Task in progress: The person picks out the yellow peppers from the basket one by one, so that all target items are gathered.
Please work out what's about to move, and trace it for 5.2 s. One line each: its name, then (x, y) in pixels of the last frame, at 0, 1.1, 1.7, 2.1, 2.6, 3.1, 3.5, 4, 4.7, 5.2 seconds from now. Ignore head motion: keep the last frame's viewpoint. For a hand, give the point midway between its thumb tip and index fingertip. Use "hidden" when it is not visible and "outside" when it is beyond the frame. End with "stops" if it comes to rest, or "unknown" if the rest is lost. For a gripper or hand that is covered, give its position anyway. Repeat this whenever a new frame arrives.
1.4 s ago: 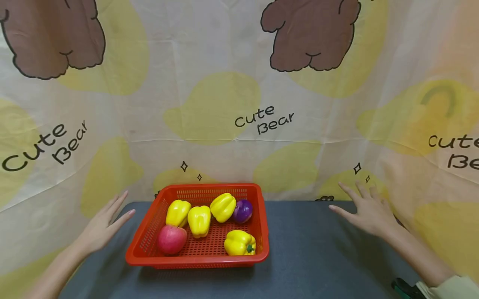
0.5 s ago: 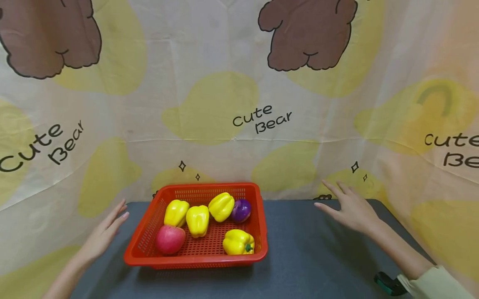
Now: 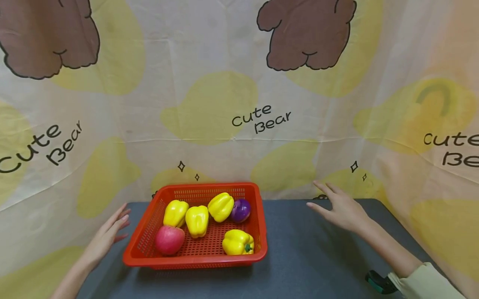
left hand: (123, 211) (132, 217) (136, 219) (134, 221) stops
right hand: (308, 193) (288, 196) (271, 200) (263, 202) (254, 207) (244, 213) (236, 219) (228, 224) (221, 232) (219, 241)

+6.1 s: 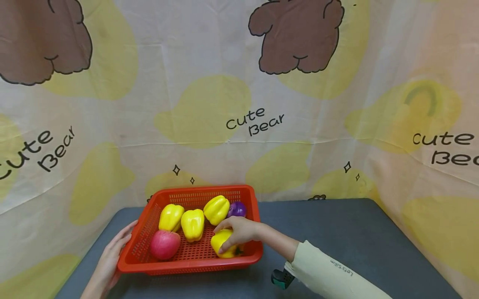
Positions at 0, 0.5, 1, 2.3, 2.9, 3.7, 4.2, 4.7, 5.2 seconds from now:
yellow bell pepper: (226, 244) (223, 242) (221, 240) (223, 232) (225, 228) (230, 223) (234, 223) (238, 222) (244, 219)
right hand: (214, 244) (211, 239) (210, 233) (216, 220) (220, 215) (228, 211) (232, 210) (236, 209) (244, 206)

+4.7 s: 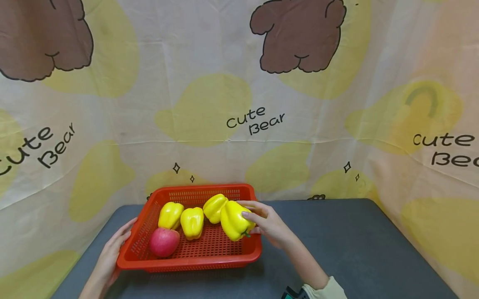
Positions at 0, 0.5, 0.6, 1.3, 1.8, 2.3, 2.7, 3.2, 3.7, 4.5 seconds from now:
yellow bell pepper: (237, 221) (243, 217) (245, 216) (251, 211) (253, 208) (256, 206) (257, 205) (260, 204) (260, 202) (264, 199)
right hand: (236, 208) (243, 205) (246, 204) (253, 201) (254, 202) (257, 200) (258, 200) (259, 200) stops

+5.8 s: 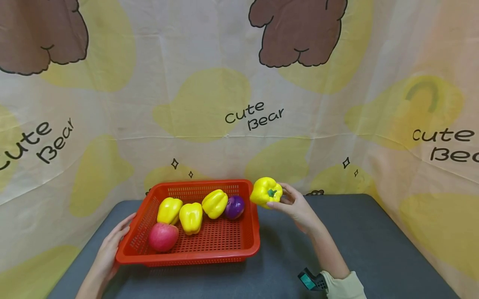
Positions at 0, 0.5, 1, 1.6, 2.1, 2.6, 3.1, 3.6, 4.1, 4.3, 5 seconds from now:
yellow bell pepper: (266, 193) (270, 193) (273, 194) (275, 197) (276, 200) (277, 201) (277, 201) (278, 203) (277, 205) (278, 206) (276, 213)
right hand: (267, 195) (274, 191) (277, 190) (278, 189) (279, 190) (279, 192) (277, 197) (277, 197) (279, 199) (280, 201) (277, 206)

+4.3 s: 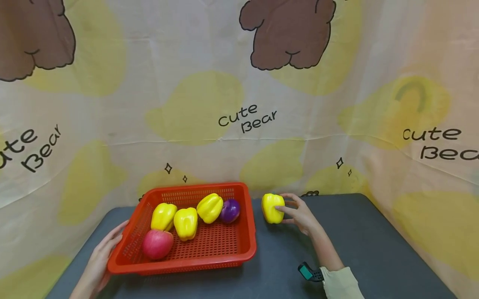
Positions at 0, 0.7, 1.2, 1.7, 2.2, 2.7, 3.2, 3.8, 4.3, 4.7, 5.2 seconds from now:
right hand: (275, 202) (273, 208) (273, 209) (275, 210) (275, 211) (278, 212) (281, 208) (282, 202) (279, 196) (275, 192) (269, 194)

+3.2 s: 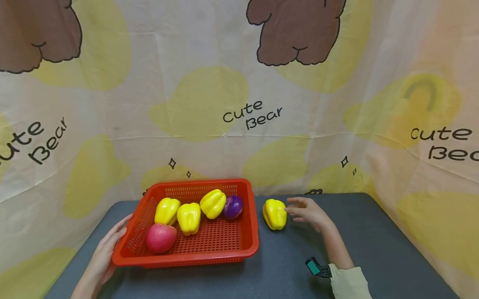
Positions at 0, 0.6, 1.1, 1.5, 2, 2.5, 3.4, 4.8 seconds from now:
right hand: (284, 206) (285, 200) (283, 194) (279, 190) (273, 191) (261, 195) (235, 193) (217, 191)

